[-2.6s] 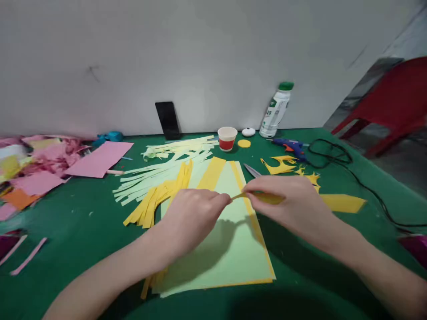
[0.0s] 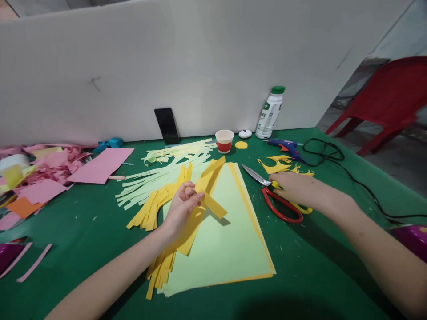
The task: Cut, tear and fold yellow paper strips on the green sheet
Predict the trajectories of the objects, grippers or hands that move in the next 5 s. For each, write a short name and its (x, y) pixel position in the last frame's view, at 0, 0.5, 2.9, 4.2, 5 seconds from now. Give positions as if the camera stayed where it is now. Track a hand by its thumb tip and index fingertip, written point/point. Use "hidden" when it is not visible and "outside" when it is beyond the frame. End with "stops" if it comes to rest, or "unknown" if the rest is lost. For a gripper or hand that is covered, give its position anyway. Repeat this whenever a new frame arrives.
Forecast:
wide yellow paper strip: (208, 180) (206, 175) (193, 168) (186, 161) (198, 157)
large scissors with red and yellow handles: (272, 189) (272, 189) (260, 217) hidden hidden
left hand: (203, 193)/(196, 187) (192, 168)/(185, 144) (182, 149)/(190, 148) (220, 176)/(217, 171) (221, 175)/(217, 165)
right hand: (274, 186)/(271, 186) (273, 199)/(270, 186) (265, 231)/(236, 235) unknown

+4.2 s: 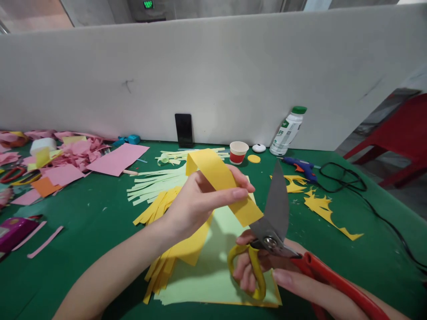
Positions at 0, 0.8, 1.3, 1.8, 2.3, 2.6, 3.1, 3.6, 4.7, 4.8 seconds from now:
wide yellow paper strip: (215, 171) (224, 168) (223, 169) (223, 169) (226, 174) (230, 173) (222, 176) (221, 175) (227, 173) (227, 173)
left hand: (247, 191)/(245, 185) (246, 189)/(242, 179) (244, 192)/(241, 180) (245, 192)/(244, 180) (248, 204)/(246, 191) (252, 209)/(250, 195) (241, 180)/(246, 189) (240, 182)/(246, 191) (239, 177)/(241, 177) (239, 177)/(240, 178)

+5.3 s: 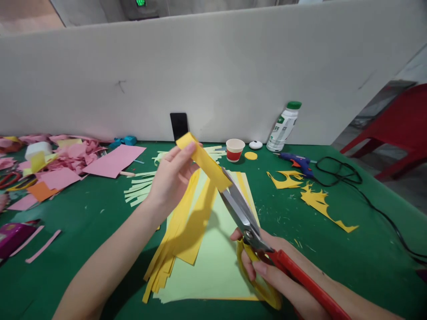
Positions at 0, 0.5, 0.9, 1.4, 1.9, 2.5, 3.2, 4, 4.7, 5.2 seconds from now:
wide yellow paper strip: (202, 158) (212, 162) (211, 168) (263, 168) (263, 194) (237, 228) (247, 232) (277, 239) (240, 245) (228, 256)
large scissors with red and yellow handles: (256, 244) (270, 216) (276, 204) stops
left hand: (196, 142)/(198, 146) (210, 153)/(209, 151) (231, 169)/(223, 163) (260, 241)/(267, 250) (266, 230)/(263, 179) (247, 189)/(266, 211) (261, 203)/(266, 198) (278, 261)/(256, 271) (225, 209)/(217, 224) (223, 220)/(208, 234)

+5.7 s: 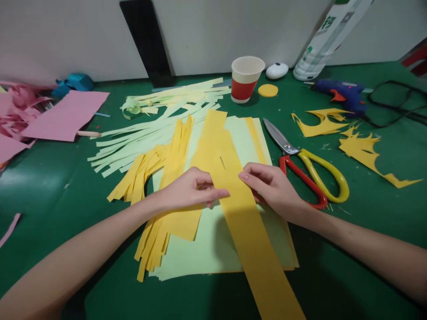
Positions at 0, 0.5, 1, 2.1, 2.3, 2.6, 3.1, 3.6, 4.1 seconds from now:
wide yellow paper strip: (248, 224) (248, 213) (248, 211) (247, 215) (246, 214) (247, 215) (245, 213) (237, 218) (238, 216)
right hand: (235, 175)/(248, 189) (240, 171)/(251, 188) (240, 173)/(259, 191) (241, 175)/(263, 191) (241, 173)/(262, 190) (243, 171)/(262, 190) (236, 182)/(241, 188) (232, 190)/(228, 192) (231, 187)/(228, 191)

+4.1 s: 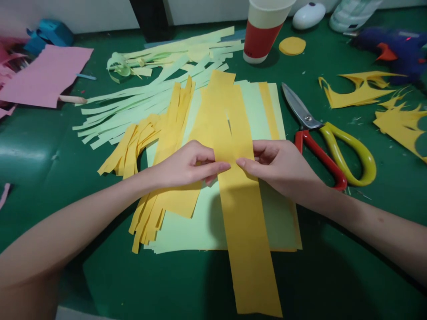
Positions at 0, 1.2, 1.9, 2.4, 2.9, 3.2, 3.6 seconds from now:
wide yellow paper strip: (240, 196) (227, 179) hidden hidden hidden (283, 212) hidden
left hand: (231, 169)/(211, 187) (229, 150)/(211, 169) unknown

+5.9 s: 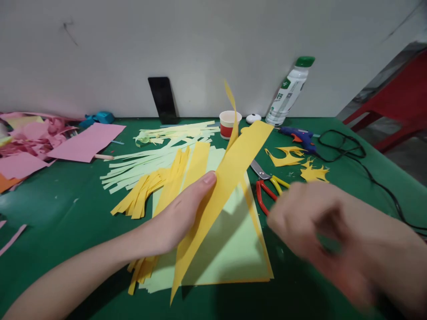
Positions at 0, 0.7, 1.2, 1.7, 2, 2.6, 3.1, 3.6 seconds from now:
wide yellow paper strip: (219, 191) (229, 233) (226, 231) (225, 230) (225, 228) (224, 227) (226, 223) (225, 220)
left hand: (216, 173)/(223, 201) (226, 217)/(225, 234) (222, 209)/(215, 228) (221, 212)/(210, 229) (220, 212)/(211, 230) (220, 213)/(211, 231) (219, 207)/(210, 225) (217, 205)/(208, 223)
right hand: (282, 230)/(287, 235) (223, 215)/(226, 216) (219, 207)/(229, 214) (218, 211)/(218, 208) (218, 210)/(217, 208) (217, 216)/(219, 210) (215, 208)/(217, 208) (217, 206)/(216, 207)

